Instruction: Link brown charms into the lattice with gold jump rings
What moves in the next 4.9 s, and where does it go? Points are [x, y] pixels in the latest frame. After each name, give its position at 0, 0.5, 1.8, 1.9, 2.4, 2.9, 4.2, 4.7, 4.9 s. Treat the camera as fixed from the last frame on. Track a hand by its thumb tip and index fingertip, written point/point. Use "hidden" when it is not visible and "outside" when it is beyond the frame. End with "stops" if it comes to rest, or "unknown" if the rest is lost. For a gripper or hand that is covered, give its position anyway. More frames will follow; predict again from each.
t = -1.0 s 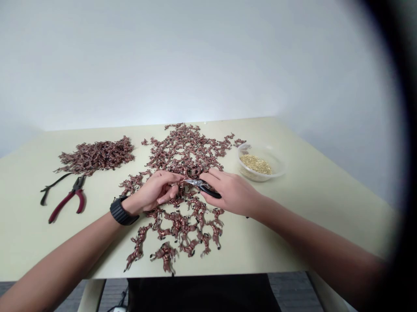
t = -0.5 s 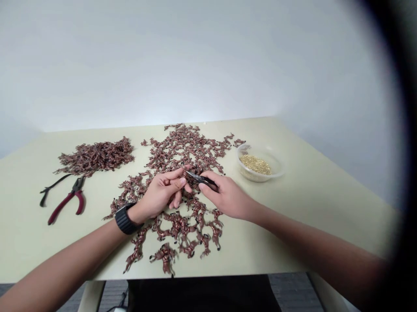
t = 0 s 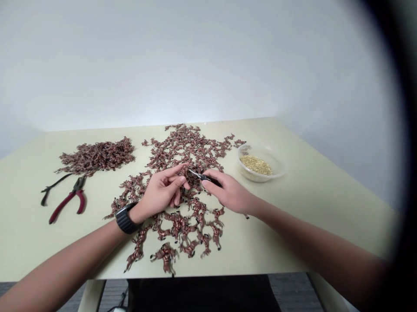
black-handled pliers: [205, 178] [206, 179] [203, 179] [204, 183] [207, 178] [206, 180] [207, 181] [205, 186] [205, 188]
brown horse charm: [182, 173] [184, 175] [184, 176] [184, 177] [184, 176] [184, 176] [182, 178] [180, 182] [181, 185]
left hand: [185, 179]/[188, 164] [185, 179]/[191, 174] [186, 183]/[191, 166] [183, 185]/[189, 167] [184, 179]/[190, 169] [183, 180]/[190, 172] [182, 177]/[190, 175] [176, 180]/[184, 180] [178, 182]/[186, 182]
right hand: [203, 181]/[205, 187] [204, 186]/[204, 181] [204, 181]/[204, 189] [205, 180]/[204, 192] [206, 185]/[205, 178] [205, 188]/[205, 184] [206, 190]/[202, 179] [206, 195]/[202, 181] [206, 197]/[200, 183]

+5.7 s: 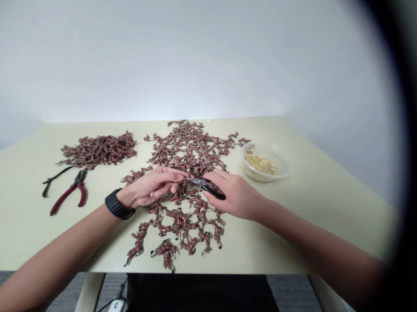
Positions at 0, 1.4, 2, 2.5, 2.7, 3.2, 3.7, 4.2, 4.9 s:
left hand: [182, 178]/[189, 177] [187, 182]/[187, 183] [184, 185]/[184, 188] [183, 183]/[182, 186] [182, 183]/[181, 186] [181, 182]/[182, 184] [183, 176]/[184, 184] [189, 177]/[192, 187] [189, 178]/[199, 173]
right hand: [207, 194]/[202, 184] [206, 189]/[203, 176] [208, 189]/[205, 174] [209, 188]/[205, 174] [209, 188]/[205, 174] [209, 188]/[206, 174] [209, 188]/[206, 175] [208, 190]/[205, 178] [208, 188]/[207, 186]

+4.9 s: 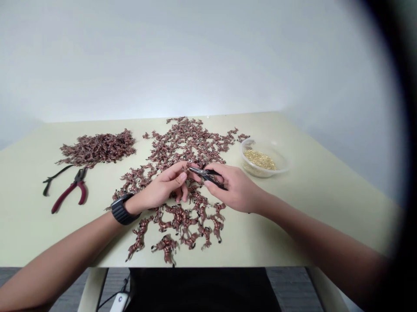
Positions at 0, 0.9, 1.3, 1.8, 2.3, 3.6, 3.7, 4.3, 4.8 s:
black-handled pliers: [207, 176] [207, 184] [207, 175] [206, 176] [203, 178] [207, 177] [205, 176] [203, 178] [201, 184]
left hand: [188, 174]/[198, 169] [184, 179]/[195, 170] [185, 170]/[195, 161] [187, 173]/[199, 166] [186, 176]/[195, 162] [186, 170]/[200, 169] [187, 171]/[199, 165] [190, 176]/[196, 167] [172, 170]/[193, 162]
right hand: [207, 184]/[206, 182] [208, 180]/[206, 194] [208, 184]/[204, 171] [207, 185]/[202, 171] [204, 182]/[201, 187] [207, 186]/[202, 172] [206, 185]/[202, 174] [199, 185]/[196, 182] [201, 177]/[198, 192]

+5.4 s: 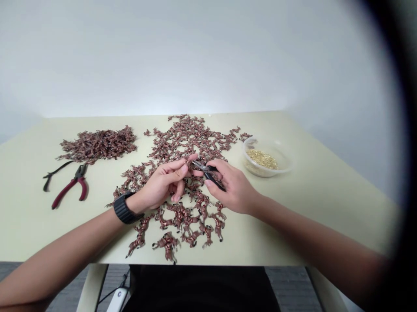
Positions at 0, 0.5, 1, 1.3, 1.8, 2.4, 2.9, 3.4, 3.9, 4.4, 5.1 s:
black-handled pliers: [208, 172] [207, 174] [208, 175] [203, 180] [208, 172] [208, 177] [206, 176] [205, 174] [212, 175] [211, 178] [218, 176]
left hand: [188, 168]/[198, 156] [189, 171]/[198, 157] [190, 174]/[200, 169] [177, 173]/[195, 164] [190, 171]/[199, 156] [189, 172]/[202, 174] [193, 176]/[199, 178] [194, 176]/[197, 172] [150, 146]/[150, 141] [143, 141]/[144, 130] [149, 144]/[153, 138]
right hand: [208, 182]/[206, 169] [206, 185]/[204, 173] [205, 184]/[204, 180] [205, 182]/[202, 189] [208, 183]/[206, 173] [208, 187]/[202, 171] [204, 186]/[204, 181] [206, 179]/[204, 184] [209, 181]/[209, 170] [200, 190]/[204, 170] [256, 143]/[252, 149]

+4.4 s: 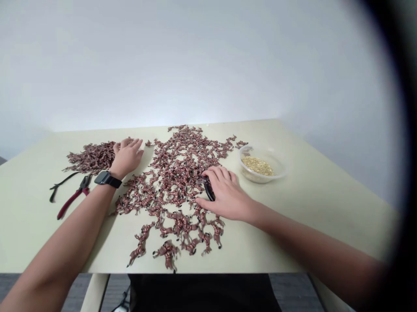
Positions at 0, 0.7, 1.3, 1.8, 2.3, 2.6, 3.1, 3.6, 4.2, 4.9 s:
brown horse charm: [149, 144] [148, 145] [145, 148] [143, 150] [163, 165] [181, 181] [189, 184] [194, 187] [196, 188] [196, 190]
small gold jump ring: hidden hidden hidden [248, 156] [237, 144] [213, 168] [201, 184] [201, 184] [205, 178] [200, 187]
left hand: [145, 151]/[146, 141] [151, 154]/[154, 148] [146, 148]/[146, 148] [143, 142]/[146, 147] [165, 154]/[164, 176] [187, 174]/[188, 190] [197, 195]/[202, 185] [196, 190]/[200, 187] [198, 185]/[206, 187] [204, 195]/[204, 197]
right hand: [199, 197]/[203, 178] [252, 151]/[249, 156] [252, 162]/[254, 166] [251, 159]/[252, 161] [242, 149]/[241, 149] [217, 169]/[216, 171] [203, 186]/[200, 188] [203, 185]/[201, 188] [209, 180]/[209, 182] [206, 189]/[203, 190]

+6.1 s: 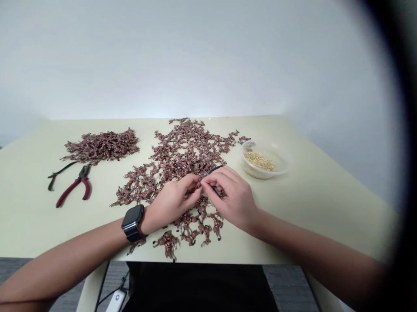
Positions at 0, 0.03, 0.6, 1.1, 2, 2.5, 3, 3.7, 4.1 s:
small gold jump ring: [201, 181] [201, 181] [202, 183] [202, 187] [202, 187] [201, 183] [202, 190] [204, 185] [251, 137]
left hand: [200, 190]/[200, 189] [200, 190]/[200, 188] [201, 191]/[201, 190] [208, 196]/[208, 198] [206, 196]/[205, 199] [205, 191]/[204, 194] [206, 196]/[207, 202] [203, 189]/[203, 178] [200, 187]/[201, 181]
right hand: [208, 184]/[205, 187] [208, 183]/[205, 187] [202, 184]/[207, 185] [212, 186]/[205, 189] [212, 186]/[205, 190] [209, 186]/[205, 189] [206, 189]/[206, 182] [205, 188]/[207, 180] [252, 141]/[248, 145]

